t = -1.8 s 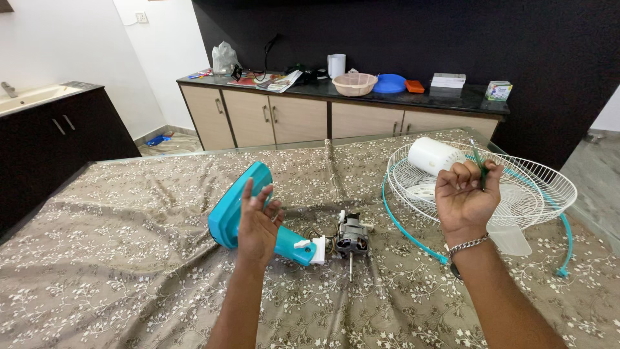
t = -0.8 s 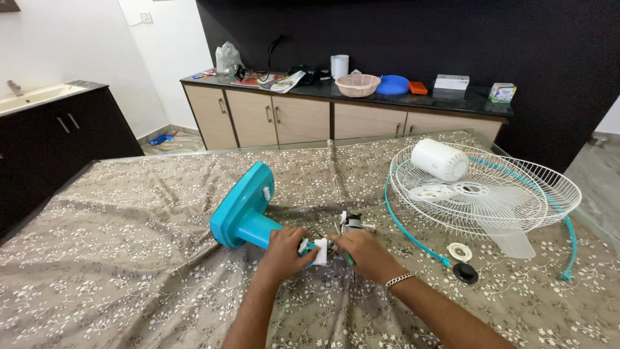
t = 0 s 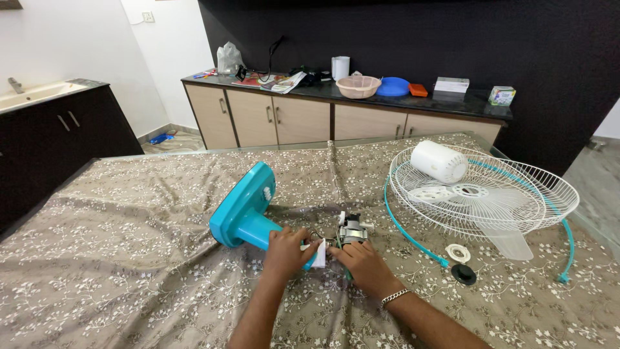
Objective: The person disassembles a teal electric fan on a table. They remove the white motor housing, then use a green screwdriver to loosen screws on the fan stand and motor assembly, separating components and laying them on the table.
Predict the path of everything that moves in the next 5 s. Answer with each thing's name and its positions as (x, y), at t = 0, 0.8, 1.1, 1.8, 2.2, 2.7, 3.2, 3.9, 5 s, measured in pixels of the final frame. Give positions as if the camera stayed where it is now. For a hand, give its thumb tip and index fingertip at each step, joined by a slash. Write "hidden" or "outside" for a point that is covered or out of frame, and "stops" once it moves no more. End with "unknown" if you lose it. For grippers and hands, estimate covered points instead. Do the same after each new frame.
green screwdriver: (346, 267) (354, 270) (353, 270) (353, 269) (353, 268) (355, 271) (353, 267) (354, 269) (408, 245)
small white plastic knob: (305, 246) (304, 255) (304, 252) (303, 245) (305, 251) (306, 245) (304, 247) (300, 230) (382, 240)
left hand: (320, 243)/(308, 242) (311, 254)/(310, 248) (301, 243)/(301, 245) (307, 248)/(307, 239) (312, 266)/(316, 243) (315, 245)/(304, 242) (310, 255)/(310, 244) (308, 228)/(302, 226) (381, 246)/(380, 235)
right hand: (345, 262)/(330, 249) (350, 263)/(339, 251) (347, 261)/(339, 252) (347, 260)/(340, 253) (346, 260)/(340, 252) (347, 261)/(341, 252) (345, 262)/(340, 253) (345, 262)/(343, 254) (392, 237)/(392, 242)

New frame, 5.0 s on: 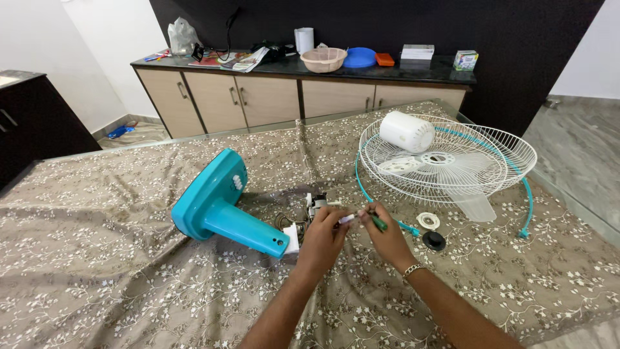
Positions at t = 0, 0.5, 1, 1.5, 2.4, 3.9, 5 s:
green screwdriver: (376, 220) (379, 245) (382, 245) (384, 245) (384, 245) (332, 234) (277, 236)
small white plastic knob: (347, 219) (345, 229) (362, 236) (391, 230) hidden (398, 234) (398, 234)
left hand: (349, 224)/(347, 213) (348, 233)/(346, 223) (363, 242)/(359, 230) (278, 217)/(265, 212) (271, 231)/(275, 235) (268, 224)/(272, 231) (269, 232)/(276, 236)
right hand: (360, 213)/(361, 219) (367, 255)/(372, 237) (371, 227)/(368, 247) (390, 225)/(402, 236) (381, 227)/(387, 227) (326, 244)/(330, 246) (278, 239)/(281, 230)

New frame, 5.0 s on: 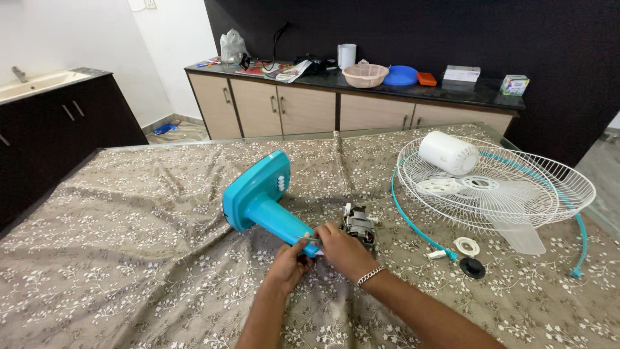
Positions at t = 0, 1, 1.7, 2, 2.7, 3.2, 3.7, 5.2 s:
green screwdriver: (316, 240) (383, 228) (393, 244) (385, 250) (385, 250) hidden hidden hidden
small metal bolt: hidden (353, 224) hidden hidden (352, 238) (363, 245) stops
left hand: (304, 236)/(310, 241) (347, 231)/(349, 221) (353, 232)/(347, 231) (351, 243)/(348, 237) (350, 243)/(347, 237) (358, 254)/(356, 246) (354, 253)/(357, 246) (354, 250)/(350, 246)
right hand: (315, 243)/(318, 235) (370, 224)/(369, 228) (390, 249)/(396, 227) (421, 254)/(424, 247) (429, 255)/(430, 258) (371, 247)/(371, 245) (367, 250)/(364, 241) (360, 266)/(365, 258)

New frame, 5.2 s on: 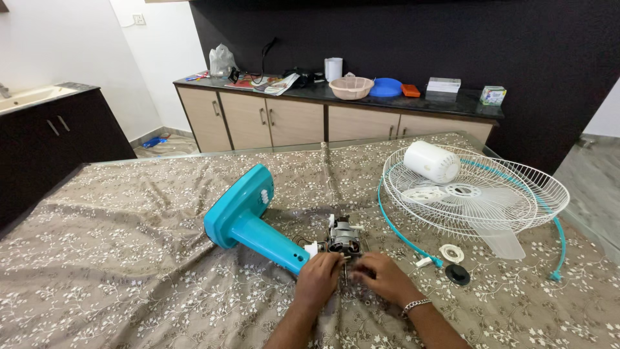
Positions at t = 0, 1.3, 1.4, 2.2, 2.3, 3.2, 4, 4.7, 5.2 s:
right hand: (350, 279)/(355, 270) (356, 243)/(352, 239) (354, 244)/(349, 237) (353, 257)/(348, 246) (351, 258)/(347, 247) (352, 261)/(346, 252) (363, 250)/(352, 264) (363, 251)/(354, 260) (351, 257)/(349, 253)

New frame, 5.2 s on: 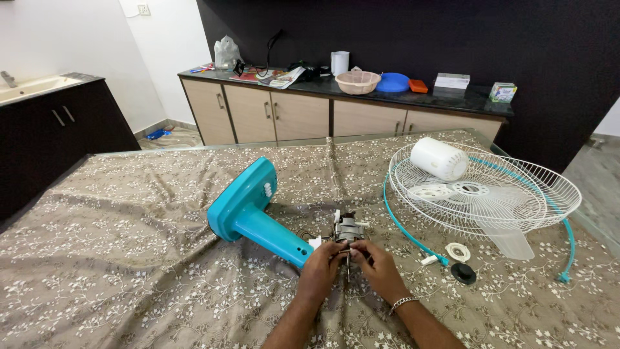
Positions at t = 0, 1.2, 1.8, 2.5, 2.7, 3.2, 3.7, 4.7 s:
right hand: (355, 252)/(352, 247) (350, 259)/(357, 235) (347, 259)/(351, 250) (358, 254)/(356, 245) (360, 254)/(357, 244) (354, 257)/(356, 249) (359, 256)/(354, 253) (370, 252)/(366, 265)

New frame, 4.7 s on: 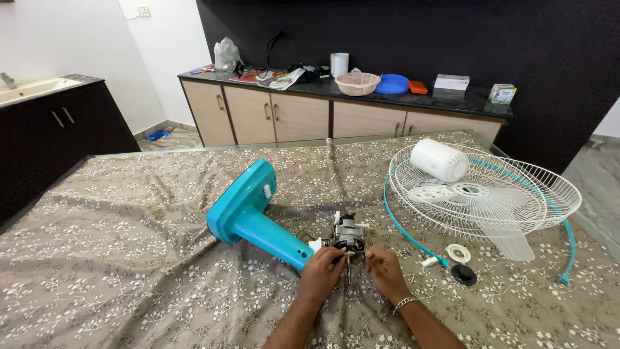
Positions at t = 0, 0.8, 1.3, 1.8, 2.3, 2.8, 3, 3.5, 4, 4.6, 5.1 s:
left hand: (345, 259)/(342, 251) (343, 259)/(341, 251) (345, 259)/(340, 253) (349, 263)/(347, 250) (353, 270)/(343, 255) (347, 260)/(341, 257) (346, 258)/(342, 256) (355, 268)/(345, 264) (352, 269)/(344, 250) (355, 269)/(341, 254) (355, 270)/(345, 257)
right hand: (370, 253)/(366, 266) (362, 256)/(359, 258) (355, 252)/(354, 248) (360, 251)/(358, 251) (361, 251)/(357, 255) (356, 256)/(356, 260) (355, 256)/(354, 261) (360, 251)/(358, 253) stops

